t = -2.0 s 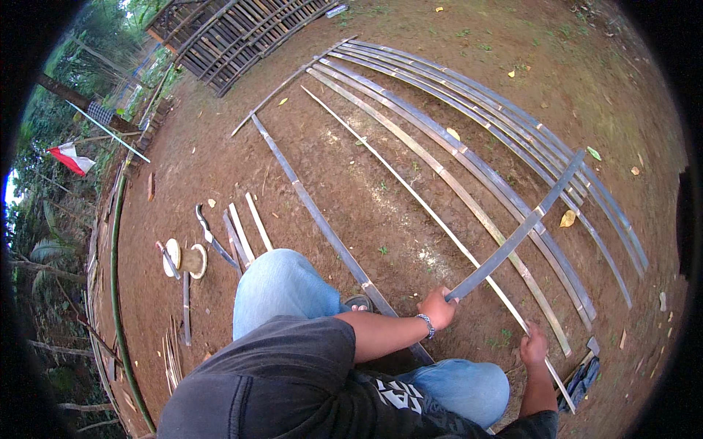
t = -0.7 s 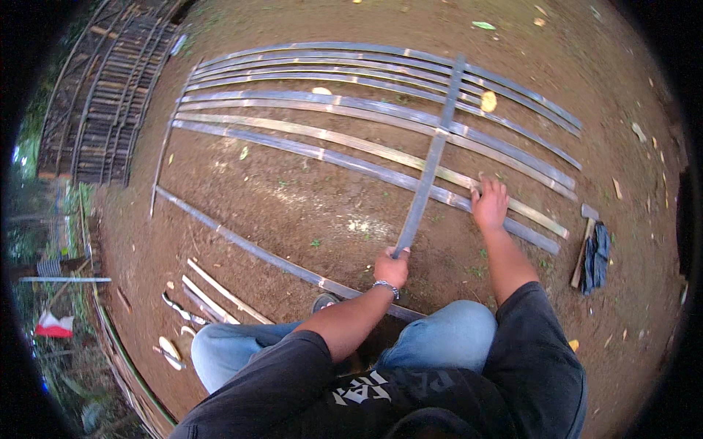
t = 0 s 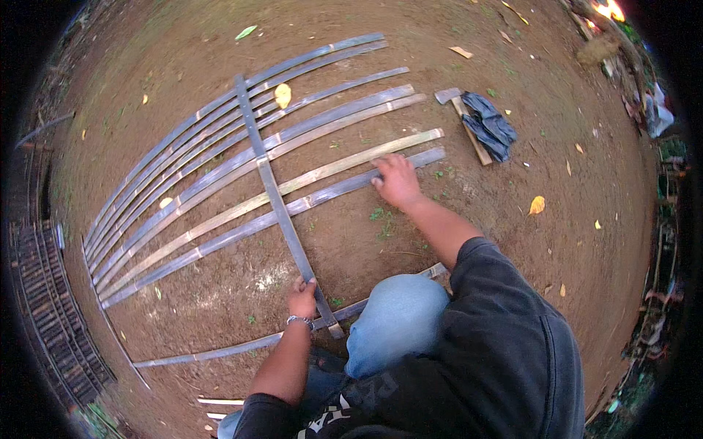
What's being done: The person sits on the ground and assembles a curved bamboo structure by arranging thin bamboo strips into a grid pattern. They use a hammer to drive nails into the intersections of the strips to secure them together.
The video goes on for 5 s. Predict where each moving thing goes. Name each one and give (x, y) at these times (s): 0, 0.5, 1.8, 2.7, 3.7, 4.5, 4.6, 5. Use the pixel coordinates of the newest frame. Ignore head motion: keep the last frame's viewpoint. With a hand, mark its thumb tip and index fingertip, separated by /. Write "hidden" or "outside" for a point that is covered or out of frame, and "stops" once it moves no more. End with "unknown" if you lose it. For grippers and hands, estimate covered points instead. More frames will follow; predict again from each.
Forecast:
black plastic bag: (490, 126) (490, 122) (443, 201) (441, 203) (445, 202) (447, 199) stops
handful of small nails: hidden hidden hidden hidden (433, 204) (432, 205) (432, 211) (393, 238)
left hand: (313, 281)/(305, 276) (293, 306)/(288, 301) (422, 215)/(417, 200) (421, 222)/(416, 198) (419, 217)/(408, 183) (412, 202)/(396, 188) (397, 198)/(389, 200) (366, 198)/(414, 210)
right hand: (376, 180)/(377, 159) (480, 133)/(478, 128) (434, 206)/(432, 204) (432, 208)/(431, 205) (436, 202)/(432, 195) (440, 204)/(435, 192) (440, 209)/(434, 190) (411, 232)/(377, 203)

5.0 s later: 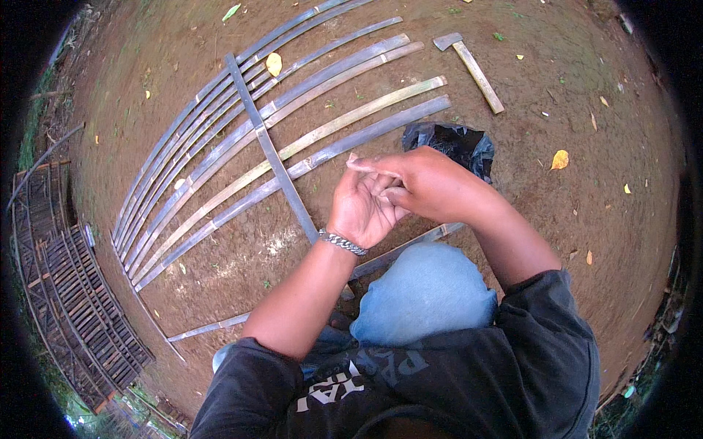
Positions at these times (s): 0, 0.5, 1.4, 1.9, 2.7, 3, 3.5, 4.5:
wooden-handled hatchet hammer: (472, 69) (472, 69) (472, 69) (472, 69) (472, 69) (472, 69) (470, 60) (338, 82)
handful of small nails: (380, 195) (376, 188) (380, 210) (375, 212) (380, 206) (399, 171) hidden hidden
left hand: (351, 155)/(405, 164) (359, 154)/(387, 163) (379, 186)/(387, 184) (378, 189)/(385, 187) (364, 173)/(386, 180) (357, 133)/(399, 141) (315, 219)/(323, 240) outside
right hand: (398, 187)/(356, 159) (465, 151)/(455, 137) (433, 141)/(436, 138) (429, 145)/(431, 142) (452, 162)/(458, 160) (412, 162)/(418, 149) (492, 97)/(496, 89) (358, 153)/(369, 140)

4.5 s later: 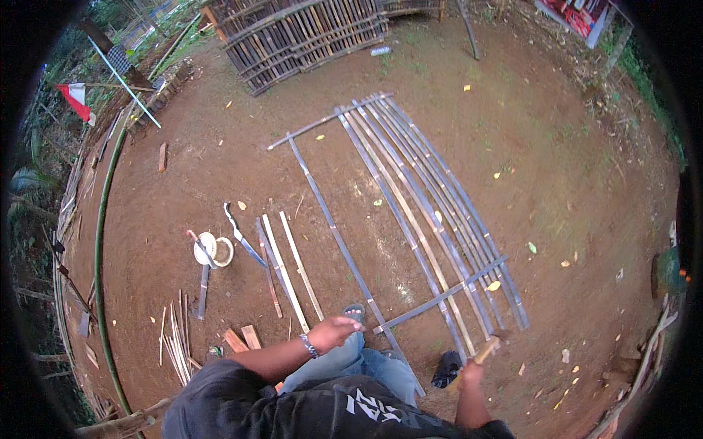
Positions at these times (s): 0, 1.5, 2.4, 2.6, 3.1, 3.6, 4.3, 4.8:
wooden-handled hatchet hammer: (483, 353) hidden hidden (330, 52) (317, 43) (289, 33) (278, 62) (364, 129)
left hand: (358, 324)/(357, 334) outside (271, 24)/(270, 30) (274, 45)/(272, 51) (283, 33)/(285, 37) (317, 8)/(313, 9) (308, 37)/(306, 37) (349, 105)/(348, 107)
right hand: (468, 358)/(469, 359) (371, 112)/(378, 118) (340, 62)/(348, 68) (320, 52)/(329, 58) (308, 42)/(311, 49) (280, 27)/(279, 33) (274, 59)/(275, 61) (362, 124)/(361, 128)

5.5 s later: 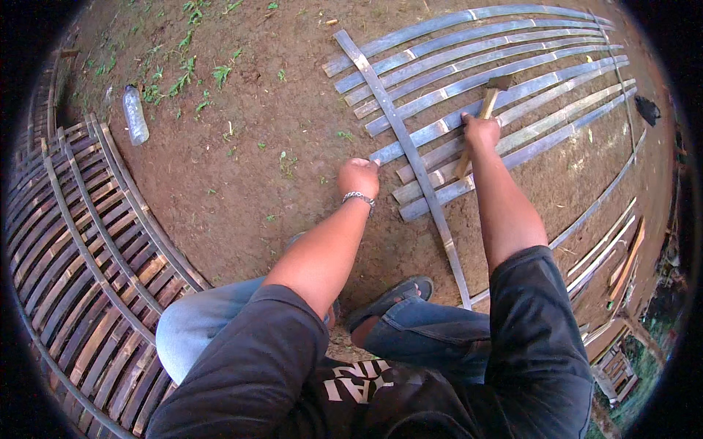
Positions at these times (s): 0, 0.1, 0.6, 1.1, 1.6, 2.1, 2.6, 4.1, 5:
wooden-handled hatchet hammer: (484, 113) (490, 112) (488, 108) (490, 107) (491, 107) (488, 108) (489, 108) (419, 143) (440, 145)
left hand: (378, 161)/(372, 169) (379, 162)/(373, 170) (379, 155)/(374, 160) (383, 155)/(378, 161) (383, 155)/(380, 162) (381, 156)/(377, 162) (383, 156)/(379, 163) (346, 152)/(344, 146) (403, 173)/(399, 170)
right hand: (463, 112)/(478, 123) (465, 111)/(481, 122) (466, 105)/(483, 114) (468, 105)/(483, 114) (472, 108)/(481, 117) (469, 108)/(483, 118) (471, 109)/(482, 118) (402, 163)/(415, 154) (424, 163)/(435, 158)

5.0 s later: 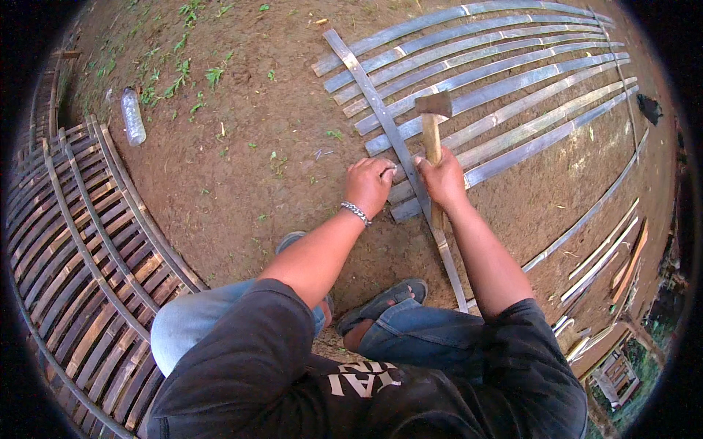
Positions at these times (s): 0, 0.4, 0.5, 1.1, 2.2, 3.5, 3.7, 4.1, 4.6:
single small nail: (392, 168) (397, 145) (397, 142) (398, 153) (398, 151) (397, 145) (398, 141) stops
left hand: (393, 172)/(390, 168) (395, 146)/(392, 144) (396, 143)/(393, 140) (393, 151)/(391, 149) (394, 151)/(392, 148) (394, 147)/(391, 144) (395, 142)/(392, 141) stops
right hand: (415, 161)/(427, 156) (404, 152)/(426, 147) (402, 155)/(426, 149) (401, 159)/(427, 153) (402, 156)/(423, 140) (401, 157)/(432, 129) (402, 157)/(433, 130) (402, 157)/(435, 127) (432, 171)/(443, 146)

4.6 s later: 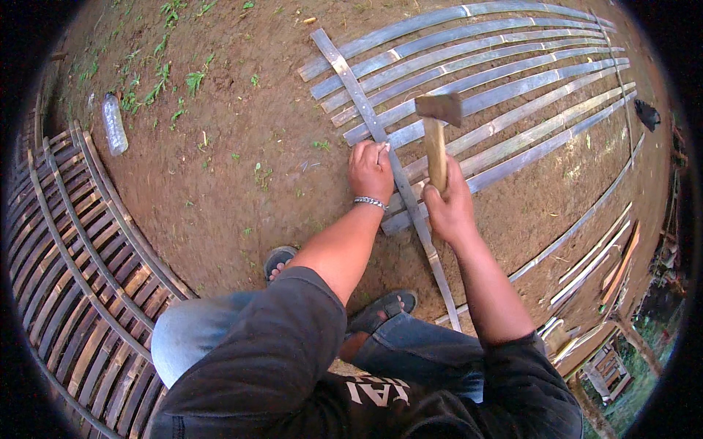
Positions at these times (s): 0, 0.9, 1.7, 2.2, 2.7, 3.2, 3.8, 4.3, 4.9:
wooden-handled hatchet hammer: (436, 154) (422, 171) (419, 174) (433, 169) (435, 160) (432, 161) (434, 152) stops
left hand: (384, 149)/(381, 147) (385, 149)/(382, 149) (384, 150)/(381, 149) (385, 153)/(380, 148) (392, 162)/(342, 127) (396, 172)/(326, 132) (392, 168)/(321, 138) (392, 170)/(337, 139) (395, 173)/(357, 112)
right hand: (425, 185)/(437, 158) (430, 207)/(434, 176) (430, 211)/(433, 184) (429, 203)/(441, 176) (408, 198)/(443, 169) (405, 200)/(440, 170) (406, 192)/(443, 163) stops

